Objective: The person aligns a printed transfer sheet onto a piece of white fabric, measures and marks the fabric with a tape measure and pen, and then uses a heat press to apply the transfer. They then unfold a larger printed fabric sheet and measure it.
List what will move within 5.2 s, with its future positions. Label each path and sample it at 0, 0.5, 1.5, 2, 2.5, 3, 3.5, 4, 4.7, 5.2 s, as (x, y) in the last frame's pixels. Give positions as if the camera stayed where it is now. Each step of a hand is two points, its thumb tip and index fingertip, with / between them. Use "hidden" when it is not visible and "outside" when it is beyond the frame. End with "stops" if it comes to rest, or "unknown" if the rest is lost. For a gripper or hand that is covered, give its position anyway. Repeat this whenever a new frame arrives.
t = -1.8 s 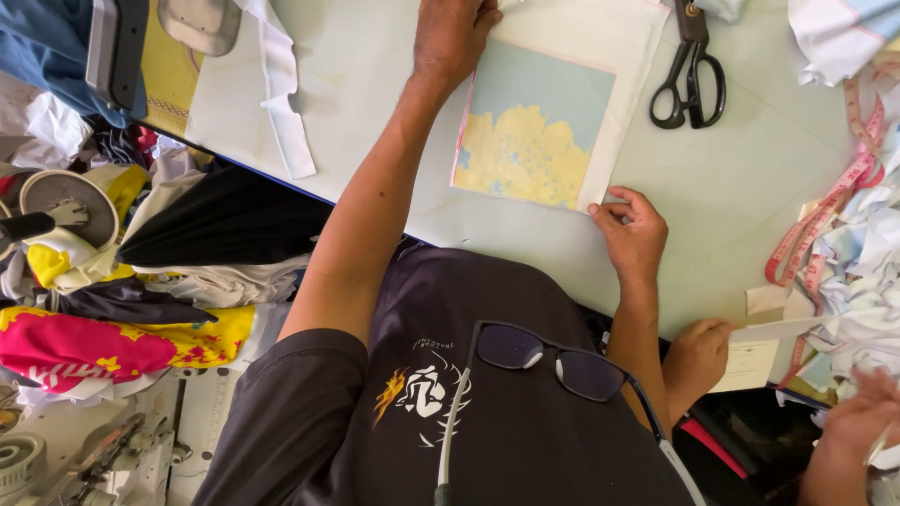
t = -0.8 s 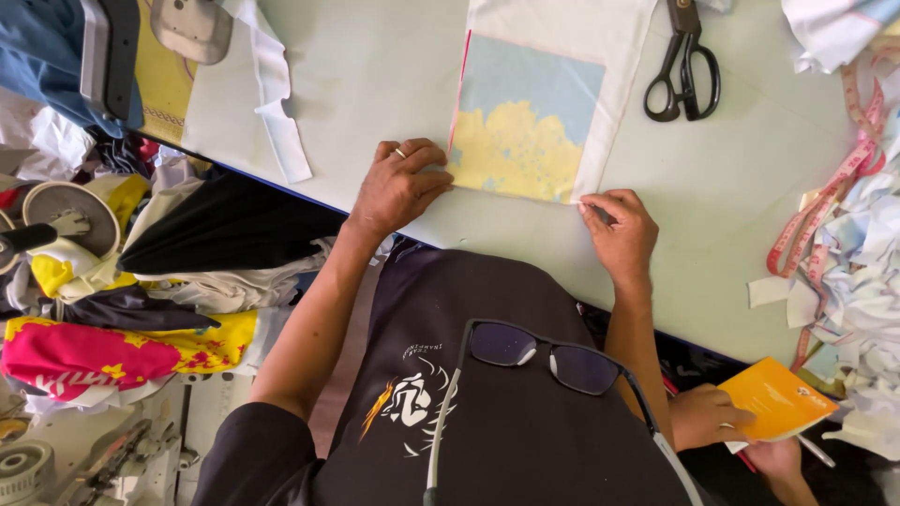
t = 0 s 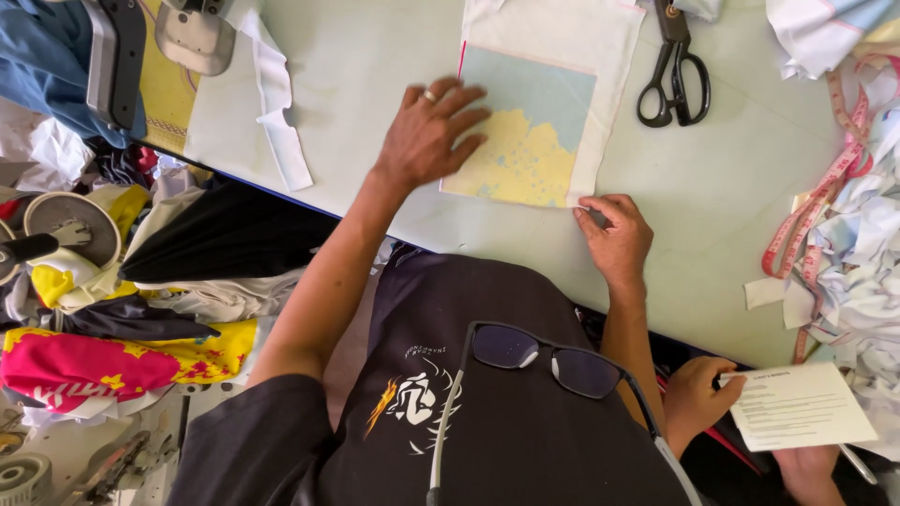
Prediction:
pink tape measure: (823, 194) (823, 194) (823, 194) (827, 151) (801, 137) (668, 142) (630, 156) (612, 172) (593, 180) (598, 182)
ballpoint pen: (596, 218) (615, 210) hidden hidden outside (584, 199) (603, 200) (576, 201) stops
left hand: (482, 137)/(484, 114) (479, 81)/(483, 52) (485, 78)/(486, 54) (487, 80)/(488, 56) (480, 79)/(479, 51) (449, 71)/(459, 31) (508, 166)/(500, 159) (439, 179)/(433, 175) (484, 230)/(488, 211) (488, 230)/(491, 196)
right hand: (578, 210)/(581, 201) (603, 204)/(608, 193) (799, 234)/(809, 213) (870, 210)/(881, 197) (868, 80)/(883, 86) (561, 205)/(567, 216) (574, 196)/(571, 191) (558, 203)/(563, 195) stops

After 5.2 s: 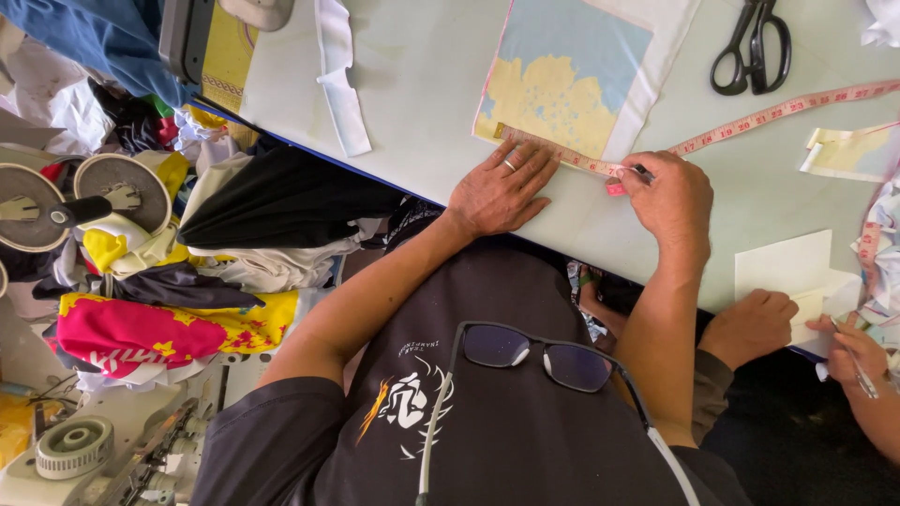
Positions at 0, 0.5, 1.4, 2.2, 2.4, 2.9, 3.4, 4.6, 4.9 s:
ballpoint pen: (640, 173) (675, 183) (707, 169) (617, 198) (597, 213) (589, 210) stops
right hand: (626, 174)/(628, 165) (650, 181)/(657, 185) (691, 160)/(682, 143) (605, 180)/(606, 167) (583, 191)/(586, 185) (573, 189)/(575, 181) stops

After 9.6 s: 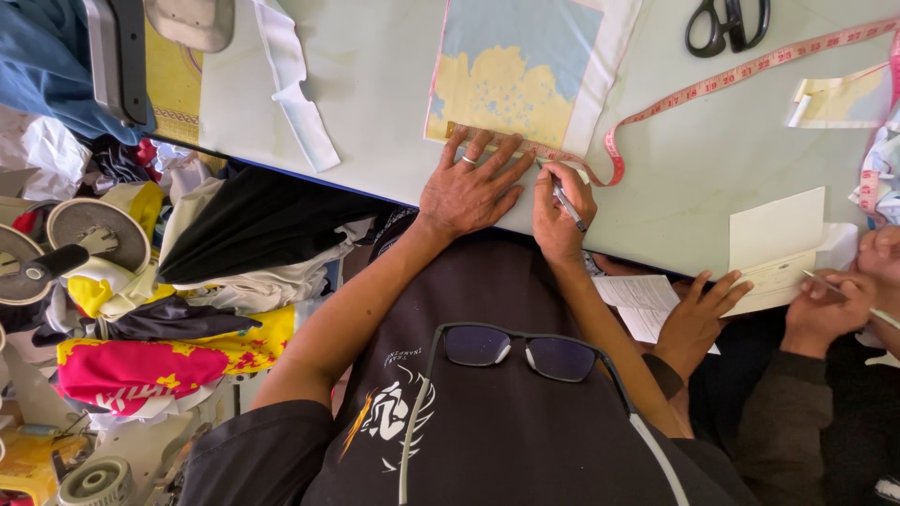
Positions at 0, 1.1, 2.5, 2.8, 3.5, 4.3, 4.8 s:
pink tape measure: (662, 104) (678, 112) (672, 113) (662, 114) (648, 126) stops
ballpoint pen: (565, 200) (588, 160) (552, 151) (531, 151) (526, 136) (529, 144) (529, 146)
left hand: (520, 184)/(532, 154) (532, 75)/(536, 54) unknown
right hand: (545, 169)/(545, 166) (576, 170)/(570, 179) (535, 167)/(534, 167) (518, 168)/(527, 177) (515, 158)/(520, 159) (522, 161)/(525, 167) (523, 163)/(526, 168)

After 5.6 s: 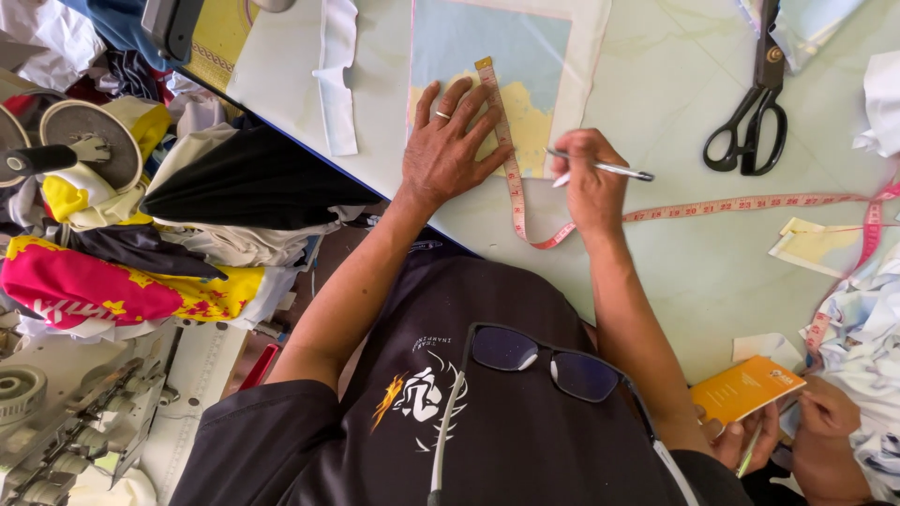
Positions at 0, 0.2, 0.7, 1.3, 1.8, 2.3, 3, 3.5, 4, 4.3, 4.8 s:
pink tape measure: (647, 215) (645, 215) (642, 212) (658, 211) (657, 213) (658, 212) (640, 219) (590, 209) (543, 207) stops
ballpoint pen: (605, 166) (560, 143) (543, 135) (537, 86) (535, 79) (534, 70) (533, 216) (476, 219) (448, 227) (446, 229) (443, 236)
left hand: (513, 138)/(495, 111) (515, 138)/(495, 110) (512, 131)/(494, 107) (513, 136)/(491, 96) (511, 142)/(491, 99) (510, 148)/(496, 103) (507, 144)/(495, 105) (414, 110)/(419, 91) (406, 105)/(403, 87) (408, 105)/(404, 88) (407, 111)/(403, 103)
right hand: (577, 136)/(559, 150) (527, 126)/(527, 118) (517, 119)/(515, 114) (506, 75)/(502, 69) (501, 66)/(500, 60) (499, 56)/(500, 47) (516, 186)/(513, 172) (441, 210)/(443, 191) (413, 211)/(417, 194) (413, 214)/(416, 196) (413, 224)/(416, 204)

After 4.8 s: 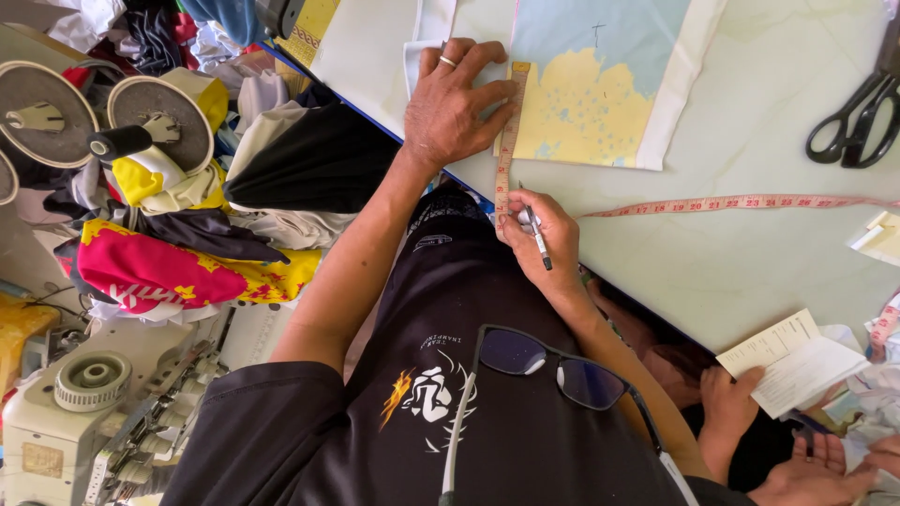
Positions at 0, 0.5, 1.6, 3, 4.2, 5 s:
pink tape measure: (654, 208) (654, 209) (657, 210) (703, 207) (850, 212) (850, 212)
ballpoint pen: (536, 232) (536, 238) (569, 106) (781, 257) (786, 311) (786, 311)
electric rotary fabric cutter: outside outside outside outside hidden (702, 299)
left hand: (512, 100)/(510, 92) (516, 104)/(511, 91) (514, 99)/(512, 86) (502, 203)/(517, 200) unknown
right hand: (503, 218)/(508, 198) (504, 222)/(508, 202) (543, 79)/(539, 69) (798, 263)/(820, 230) (606, 261)/(644, 221) (632, 317)/(630, 345)

